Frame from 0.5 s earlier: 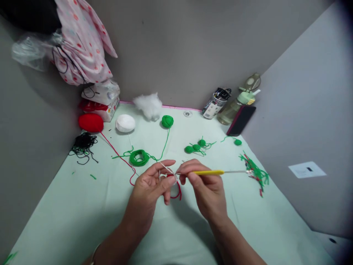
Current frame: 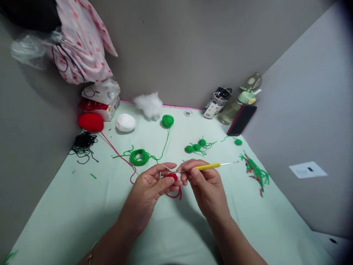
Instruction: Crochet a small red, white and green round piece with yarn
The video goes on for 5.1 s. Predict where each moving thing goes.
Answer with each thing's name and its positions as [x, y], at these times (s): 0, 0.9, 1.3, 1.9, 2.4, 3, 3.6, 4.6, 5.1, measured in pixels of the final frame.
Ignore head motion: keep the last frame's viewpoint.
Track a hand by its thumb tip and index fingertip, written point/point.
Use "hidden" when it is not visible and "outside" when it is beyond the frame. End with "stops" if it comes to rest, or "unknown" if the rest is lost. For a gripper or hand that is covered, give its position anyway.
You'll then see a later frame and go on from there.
yellow-handled crochet hook: [207, 167] [215, 188] [204, 197] [209, 164] [214, 202] [207, 198] [210, 167] [203, 201] [209, 166]
left hand: [177, 174]/[175, 166] [174, 171]/[174, 158] [178, 174]/[174, 159] [176, 174]/[175, 159] [175, 174]/[168, 154] [178, 174]/[173, 158] [177, 175]/[175, 160] stops
right hand: [191, 167]/[184, 168] [189, 178]/[178, 176] [180, 180]/[170, 177] [195, 166]/[186, 171] [185, 186]/[171, 183] [181, 181]/[171, 178] [194, 168]/[185, 171] [185, 179]/[174, 176] [194, 166]/[186, 171]

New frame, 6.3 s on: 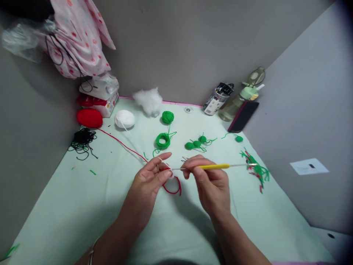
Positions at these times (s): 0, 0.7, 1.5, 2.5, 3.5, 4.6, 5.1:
yellow-handled crochet hook: [213, 167] [191, 210] [215, 167] [205, 169] [214, 181] [204, 188] [204, 161]
left hand: [172, 167]/[170, 155] [174, 169]/[173, 155] [174, 168]/[172, 155] [178, 174]/[176, 157] [173, 169]/[167, 153] stops
right hand: [192, 167]/[183, 169] [181, 182]/[168, 178] [193, 167]/[184, 168] [187, 168]/[180, 169] [187, 175]/[177, 175] [184, 175]/[174, 171] [192, 160]/[183, 164]

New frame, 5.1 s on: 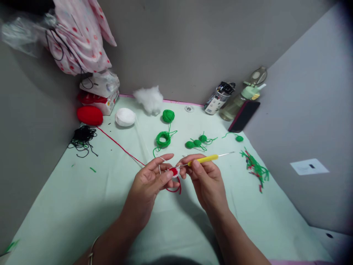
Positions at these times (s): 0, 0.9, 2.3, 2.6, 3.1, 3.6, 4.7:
yellow-handled crochet hook: [205, 160] [193, 204] [212, 164] [191, 202] [193, 200] [206, 161] [215, 168]
right hand: [193, 158]/[184, 162] [182, 178]/[169, 175] [195, 165]/[184, 166] [182, 178]/[169, 173] [181, 175]/[170, 170] [190, 162]/[181, 164] [192, 167]/[181, 166]

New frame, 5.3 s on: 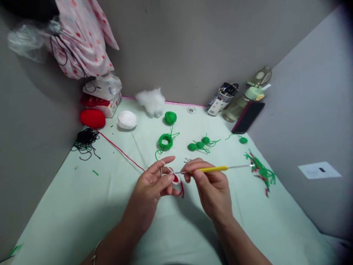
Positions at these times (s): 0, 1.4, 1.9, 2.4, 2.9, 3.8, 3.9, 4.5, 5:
yellow-handled crochet hook: [213, 169] [210, 164] [221, 182] [222, 180] [221, 183] [216, 184] [212, 173] [207, 175] [216, 170]
left hand: [177, 171]/[174, 157] [178, 173]/[176, 158] [175, 171]/[173, 159] [174, 172]/[172, 160] [174, 174]/[173, 163] [169, 174]/[167, 161] [170, 173]/[167, 161] [174, 170]/[168, 157] [172, 170]/[173, 160]
right hand: [192, 169]/[185, 170] [197, 165]/[189, 170] [195, 177]/[184, 178] [198, 174]/[188, 177] [195, 176]/[185, 179] [190, 174]/[181, 178] [190, 174]/[180, 178] [184, 173]/[176, 174] [196, 169]/[188, 169]

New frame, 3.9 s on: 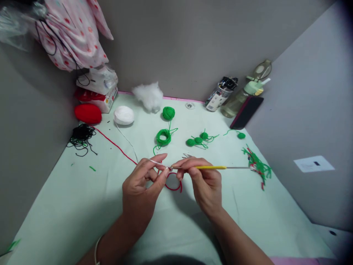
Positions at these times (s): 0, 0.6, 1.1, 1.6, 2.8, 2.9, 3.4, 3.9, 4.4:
yellow-handled crochet hook: [210, 168] [204, 169] [214, 165] [204, 166] [208, 165] [209, 164] [211, 180] [209, 167] [213, 167]
left hand: [167, 169]/[165, 156] [171, 166]/[165, 152] [170, 165]/[170, 156] [173, 167]/[172, 156] [173, 166]/[166, 148] [174, 166]/[166, 149] [175, 168]/[169, 157] [174, 169]/[165, 148] [173, 167]/[168, 156]
right hand: [187, 169]/[177, 173] [182, 168]/[173, 169] [193, 164]/[185, 164] [187, 166]/[179, 166] [191, 164]/[182, 165] [193, 164]/[184, 165] [186, 170]/[177, 169] [189, 166]/[181, 165] [195, 163]/[185, 164]

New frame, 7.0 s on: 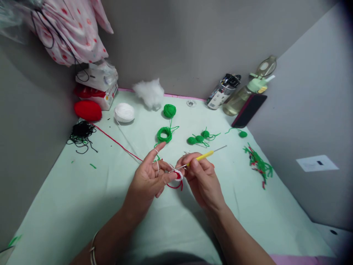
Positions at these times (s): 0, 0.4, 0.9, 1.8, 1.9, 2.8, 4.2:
yellow-handled crochet hook: [203, 157] [205, 160] [214, 166] [209, 169] [210, 171] [205, 168] [197, 164]
small red and white crochet piece: [178, 175] [177, 171] [174, 169] [175, 171] [176, 171] [172, 171] [175, 170]
left hand: [180, 175]/[164, 144] [179, 172]/[160, 143] [175, 169]/[161, 143] [177, 168]/[168, 147] [179, 170]/[167, 146] [180, 169]/[165, 145] [180, 174]/[172, 153]
right hand: [192, 158]/[184, 165] [189, 160]/[182, 161] [196, 163]/[185, 166] [189, 164]/[181, 165] [184, 167]/[177, 168] [184, 164]/[177, 166] [177, 167]/[177, 161]

